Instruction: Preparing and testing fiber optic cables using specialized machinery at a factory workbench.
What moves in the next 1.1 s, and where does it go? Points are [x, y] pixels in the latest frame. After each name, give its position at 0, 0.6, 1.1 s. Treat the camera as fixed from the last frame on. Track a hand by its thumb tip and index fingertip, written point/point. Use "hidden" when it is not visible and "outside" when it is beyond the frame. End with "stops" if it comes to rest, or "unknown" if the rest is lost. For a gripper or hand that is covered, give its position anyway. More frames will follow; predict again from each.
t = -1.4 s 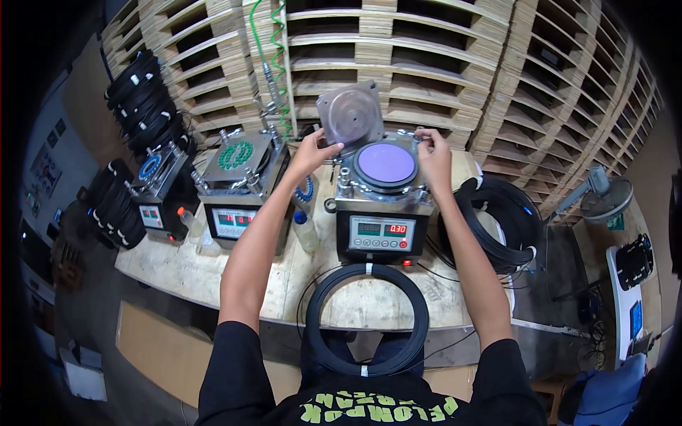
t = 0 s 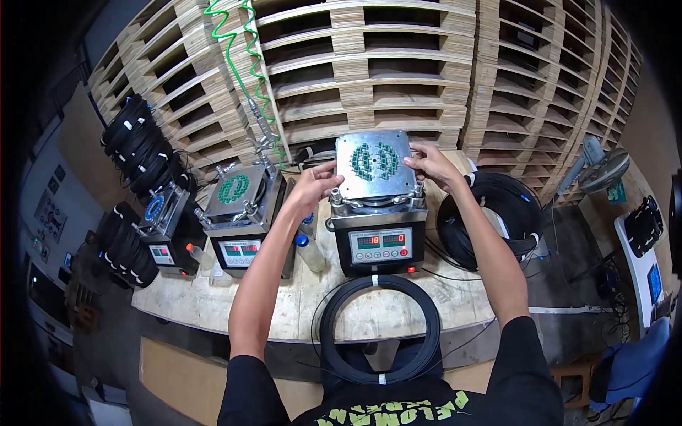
left hand: [343, 178]/[340, 163] [346, 186]/[323, 165] [336, 185]/[318, 178]

